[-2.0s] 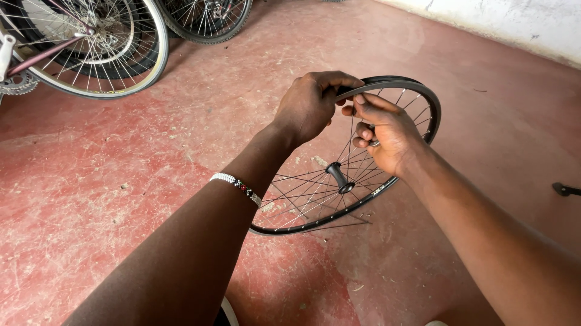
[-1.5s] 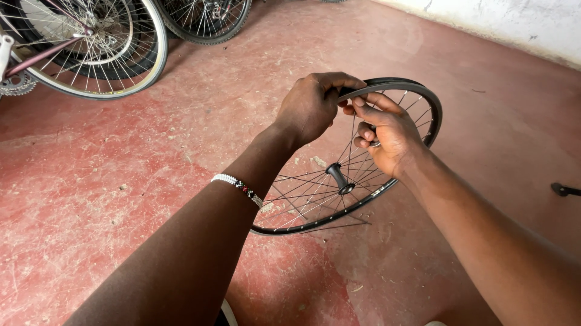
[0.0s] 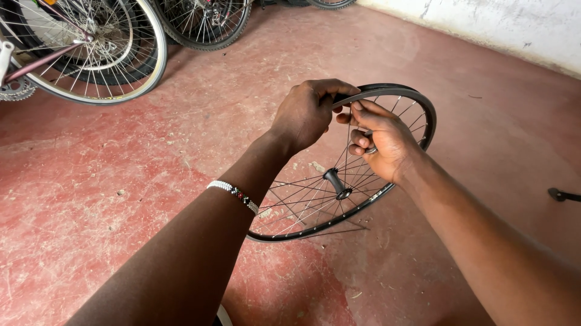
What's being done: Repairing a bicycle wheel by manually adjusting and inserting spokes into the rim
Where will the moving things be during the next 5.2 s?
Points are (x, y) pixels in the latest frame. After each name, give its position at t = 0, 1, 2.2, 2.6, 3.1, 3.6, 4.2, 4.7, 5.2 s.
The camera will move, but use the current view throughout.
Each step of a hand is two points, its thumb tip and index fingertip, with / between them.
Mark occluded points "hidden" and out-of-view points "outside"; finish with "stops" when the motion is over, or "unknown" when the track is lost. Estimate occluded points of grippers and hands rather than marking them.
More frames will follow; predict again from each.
left hand: (327, 98)/(359, 95) (330, 97)/(358, 91) (331, 94)/(358, 92) (330, 93)/(359, 90) (330, 94)/(359, 89) (329, 93)/(357, 89) (333, 93)/(362, 90) (329, 92)/(358, 92) (343, 111)/(346, 89)
right hand: (352, 103)/(346, 101) (354, 105)/(353, 103) (349, 108)/(348, 103) (350, 107)/(351, 101) (351, 101)/(349, 94) (353, 98)/(345, 96) (351, 104)/(345, 103) (344, 114)/(342, 110) (337, 122)/(331, 123)

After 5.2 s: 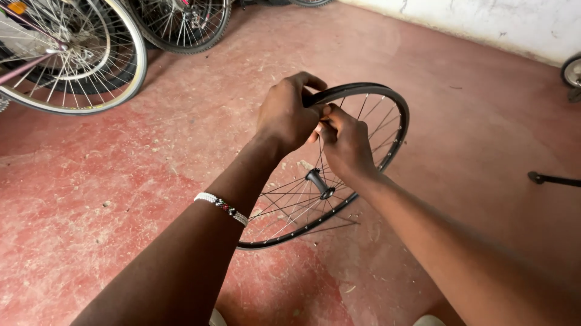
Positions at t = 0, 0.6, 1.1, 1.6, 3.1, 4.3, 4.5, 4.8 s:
black bicycle wheel without tire: (320, 183) (338, 189) (325, 184) (322, 186) (326, 185) (321, 182) stops
left hand: (323, 114)/(326, 93) (361, 129)/(363, 117) (334, 119)/(327, 112) (327, 115)/(320, 113) (327, 104)/(342, 92) (319, 100)/(327, 78) (326, 103)/(333, 82) (325, 102)/(334, 81)
right hand: (319, 124)/(312, 126) (322, 141)/(320, 141) (328, 147)/(323, 151) (345, 104)/(339, 108) (356, 92)/(344, 100) (342, 205)/(339, 210) (344, 202)/(344, 203) (342, 194)/(341, 196)

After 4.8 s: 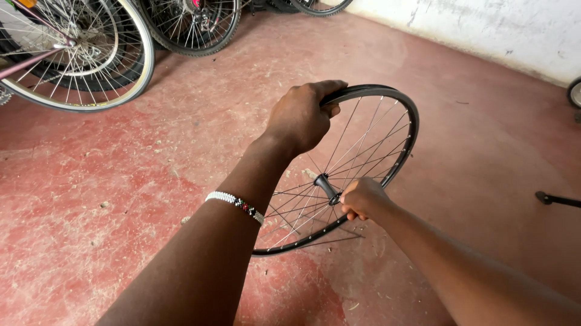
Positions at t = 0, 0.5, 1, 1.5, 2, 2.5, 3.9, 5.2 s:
black bicycle wheel without tire: (328, 188) (327, 185) (327, 188) (328, 187) (323, 178) (285, 144) (319, 182) (328, 194)
thin metal spoke: hidden hidden hidden hidden (324, 169) (344, 206) hidden hidden
left hand: (337, 110)/(346, 89) (345, 109)/(350, 89) (346, 111)/(351, 91) (346, 109)/(348, 90) (331, 99)/(332, 94) (293, 88)/(291, 81) (328, 111)/(326, 101) (329, 122)/(328, 116)
right hand: (346, 202)/(344, 204) (341, 198)/(343, 197) (340, 201)/(327, 185) (343, 188)/(336, 190) (348, 204)/(348, 206) (376, 231)/(380, 234) (339, 158)/(334, 154) (328, 145)/(322, 154)

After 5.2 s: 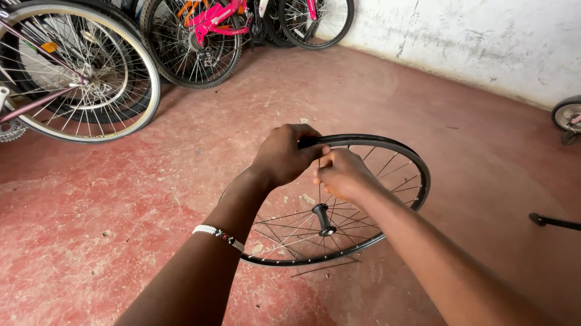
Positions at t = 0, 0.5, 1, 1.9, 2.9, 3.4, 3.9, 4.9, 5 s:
round spoke wrench: hidden (329, 188) (325, 188) (325, 190) (324, 190) (331, 183) (333, 154) stops
left hand: (322, 151)/(321, 144) (312, 158)/(314, 153) (310, 158)/(309, 149) (319, 143)/(316, 139) (319, 144)/(316, 142) (324, 148)/(318, 147) (323, 148)/(320, 148) (324, 147)/(323, 138) (323, 146)/(324, 139)
right hand: (322, 171)/(317, 179) (325, 171)/(326, 189) (317, 191)/(317, 184) (322, 174)/(314, 187) (328, 189)/(319, 186) (334, 180)/(329, 176) (334, 158)/(336, 153) (320, 155)/(323, 148) (321, 154)/(325, 151)

